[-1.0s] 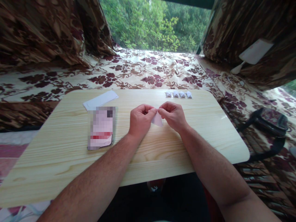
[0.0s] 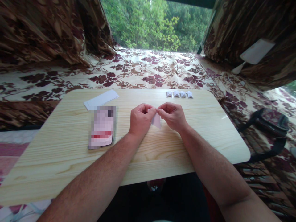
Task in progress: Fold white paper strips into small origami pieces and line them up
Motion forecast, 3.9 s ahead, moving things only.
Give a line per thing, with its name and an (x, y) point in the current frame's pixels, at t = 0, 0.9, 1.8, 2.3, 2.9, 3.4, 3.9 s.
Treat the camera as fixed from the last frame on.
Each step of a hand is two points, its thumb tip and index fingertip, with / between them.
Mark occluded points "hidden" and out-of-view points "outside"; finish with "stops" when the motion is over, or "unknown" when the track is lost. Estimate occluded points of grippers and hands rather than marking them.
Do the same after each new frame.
right hand: (157, 111)/(158, 113) (161, 112)/(159, 115) (163, 110)/(161, 113) stops

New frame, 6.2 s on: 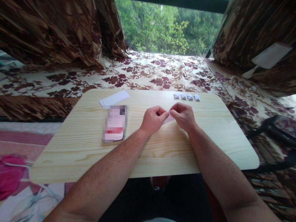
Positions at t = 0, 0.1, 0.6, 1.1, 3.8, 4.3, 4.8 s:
partly folded white paper strip: (168, 118) (168, 118) (167, 120) (167, 118) (164, 111) (161, 111) (162, 114)
left hand: (169, 113)/(166, 116) (168, 113)/(165, 116) (166, 114)/(165, 116) (164, 114)/(163, 117) (163, 107)/(161, 109) (161, 105)/(158, 105) (164, 108)/(162, 104)

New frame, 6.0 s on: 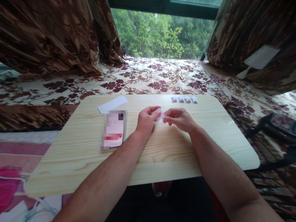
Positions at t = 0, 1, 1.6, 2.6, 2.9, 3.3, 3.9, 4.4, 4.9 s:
partly folded white paper strip: (160, 117) (163, 118) (164, 119) (166, 119) (166, 119) (166, 119) (166, 119) (163, 115) (163, 115)
left hand: (163, 111)/(160, 108) (166, 113)/(164, 112) (166, 113)/(163, 114) (168, 114)/(165, 116) (168, 114)/(164, 116) (168, 114)/(165, 116) (167, 113)/(165, 116) (161, 110)/(160, 113) (161, 110)/(160, 113)
right hand: (164, 119)/(164, 120) (165, 114)/(168, 115) (164, 114)/(168, 115) (166, 114)/(168, 115) (166, 114)/(168, 115) (166, 114)/(168, 115) (165, 113)/(168, 115) (163, 113)/(167, 115) (164, 111)/(168, 114)

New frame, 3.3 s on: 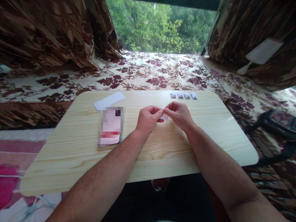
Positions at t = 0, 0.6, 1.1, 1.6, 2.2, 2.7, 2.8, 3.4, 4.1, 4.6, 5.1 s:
partly folded white paper strip: (165, 115) (164, 115) (161, 111) (161, 112) (161, 113) (159, 113) (159, 113) (158, 111) (152, 107) (160, 112) (163, 114)
left hand: (166, 110)/(163, 112) (165, 109)/(163, 113) (159, 106)/(158, 109) (159, 106)/(158, 109) (158, 107)/(157, 110) (157, 106)/(156, 110) (157, 106)/(156, 110) (155, 105)/(155, 109) (149, 102)/(149, 105) (158, 105)/(156, 109) (160, 109)/(159, 113)
right hand: (164, 110)/(166, 111) (163, 110)/(166, 112) (161, 109)/(165, 111) (162, 107)/(166, 111) (163, 108)/(166, 112) (161, 110)/(164, 115) (160, 110)/(164, 115) (160, 112)/(162, 116) (160, 115)/(163, 121) (163, 109)/(165, 112) (168, 110)/(169, 113)

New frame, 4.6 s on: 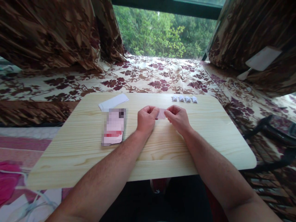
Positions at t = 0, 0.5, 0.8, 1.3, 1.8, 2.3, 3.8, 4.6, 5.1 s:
left hand: (160, 108)/(158, 111) (162, 112)/(160, 115) (164, 113)/(163, 117) (165, 113)/(162, 116) (164, 113)/(161, 116) (163, 111)/(161, 115) (163, 113)/(161, 112) (163, 110)/(160, 112) (164, 111)/(161, 115)
right hand: (165, 112)/(167, 114) (169, 113)/(170, 115) (169, 113)/(171, 116) (164, 113)/(168, 118) (163, 114)/(167, 119) (162, 114)/(169, 121) (161, 117)/(164, 121) (163, 115)/(167, 119) (166, 110)/(170, 114)

